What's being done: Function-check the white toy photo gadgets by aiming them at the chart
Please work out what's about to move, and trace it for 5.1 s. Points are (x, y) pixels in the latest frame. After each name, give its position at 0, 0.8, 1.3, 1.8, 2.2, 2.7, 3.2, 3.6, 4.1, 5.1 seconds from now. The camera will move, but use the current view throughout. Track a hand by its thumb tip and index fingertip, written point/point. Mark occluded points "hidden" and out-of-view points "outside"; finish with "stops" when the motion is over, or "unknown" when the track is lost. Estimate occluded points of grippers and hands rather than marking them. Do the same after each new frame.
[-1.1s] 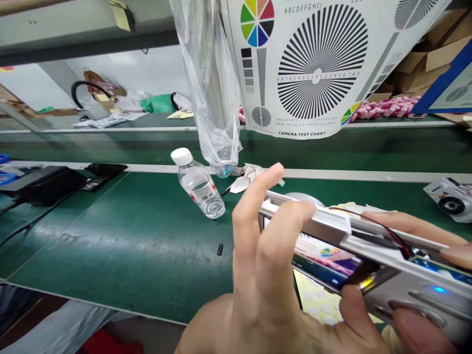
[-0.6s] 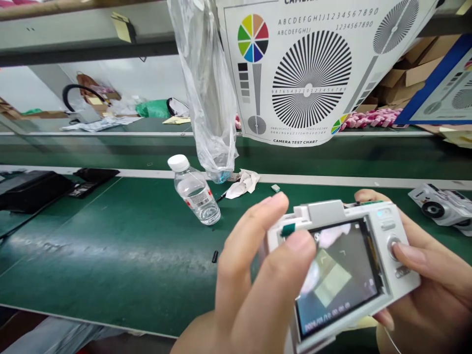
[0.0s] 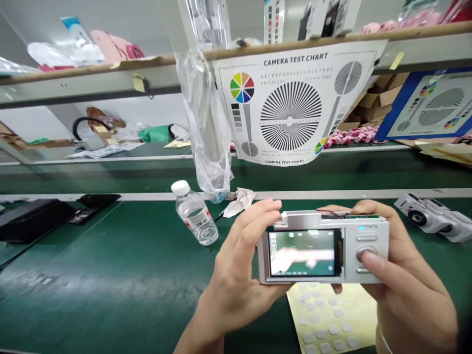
white toy camera with flip screen: (324, 250) (331, 262) (330, 259) (328, 255) (329, 256) (327, 256) (330, 257) (332, 259) (332, 259) (335, 261)
left hand: (303, 269)/(282, 211) (322, 306)/(286, 230) (321, 298)/(287, 226) (316, 292)/(284, 224) (321, 297)/(285, 225) (319, 296)/(285, 225) (318, 291)/(286, 226) (319, 294)/(288, 226) (316, 289)/(287, 225) (315, 286)/(288, 225)
right hand: (359, 240)/(352, 213) (372, 256)/(356, 217) (366, 251)/(352, 212) (365, 247)/(353, 207) (368, 247)/(348, 203) (365, 245)/(346, 204) (367, 251)/(346, 206) (367, 235)/(346, 211) (371, 240)/(347, 212) (374, 242)/(354, 215)

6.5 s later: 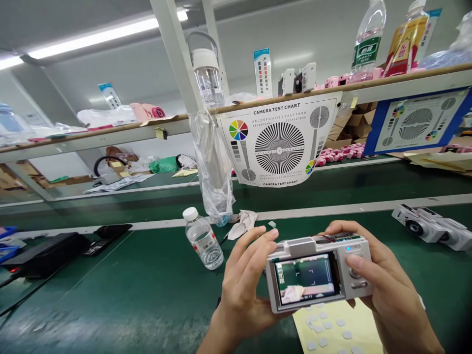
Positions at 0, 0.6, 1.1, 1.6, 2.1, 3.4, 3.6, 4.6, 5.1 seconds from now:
white toy camera with flip screen: (319, 274) (318, 269) (315, 264) (316, 264) (316, 265) (317, 265) (312, 263) (317, 265) (324, 267)
left hand: (300, 287)/(279, 245) (305, 292)/(276, 240) (308, 296)/(277, 236) (306, 289)/(277, 236) (309, 296)/(276, 236) (309, 299)/(277, 236) (308, 299)/(275, 229) (246, 301)/(265, 226) (285, 273)/(274, 234)
right hand: (342, 247)/(327, 232) (343, 245)/(323, 226) (337, 238)/(324, 225) (341, 243)/(322, 227) (344, 243)/(323, 227) (343, 241)/(325, 228) (333, 240)/(320, 228) (340, 233)/(325, 223) (370, 248)/(345, 231)

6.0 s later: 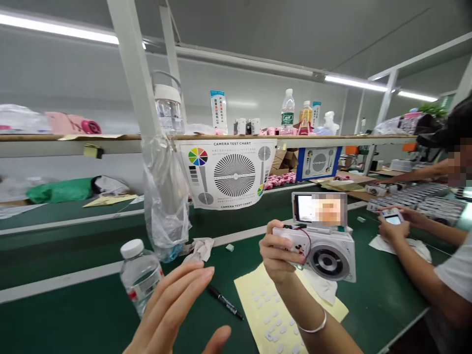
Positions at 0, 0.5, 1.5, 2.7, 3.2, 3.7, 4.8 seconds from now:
white toy camera with flip screen: (316, 252) (307, 258) (257, 253) hidden hidden hidden hidden
left hand: (221, 309)/(212, 274) (219, 347)/(210, 272) (249, 281)/(227, 234) unknown
right hand: (269, 222)/(253, 228) (251, 228)/(245, 228) (272, 228)/(264, 231) unknown

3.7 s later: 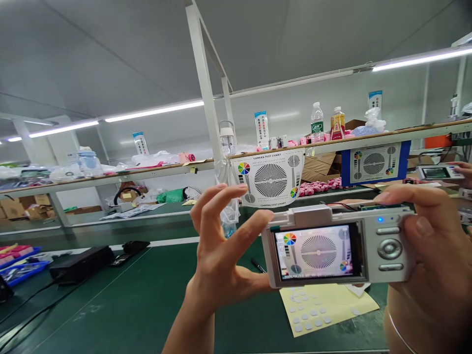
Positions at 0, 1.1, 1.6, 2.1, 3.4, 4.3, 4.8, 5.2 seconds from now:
white toy camera with flip screen: (337, 247) (317, 236) (298, 265) (294, 257) (282, 229) stops
left hand: (299, 267)/(274, 222) (284, 249)/(266, 215) unknown

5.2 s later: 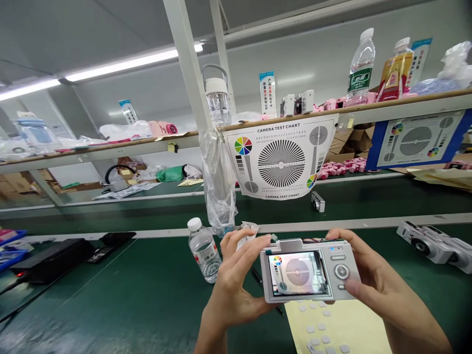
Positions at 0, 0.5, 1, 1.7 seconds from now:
right hand: (342, 274)/(325, 239) (338, 269)/(326, 242) (334, 258)/(326, 238) (333, 260)/(327, 240)

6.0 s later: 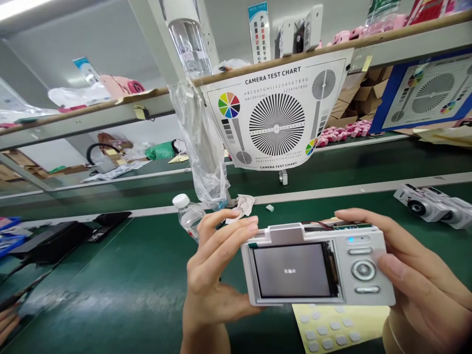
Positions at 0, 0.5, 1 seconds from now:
left hand: (278, 284)/(261, 230) (285, 299)/(260, 232) (283, 298)/(261, 233)

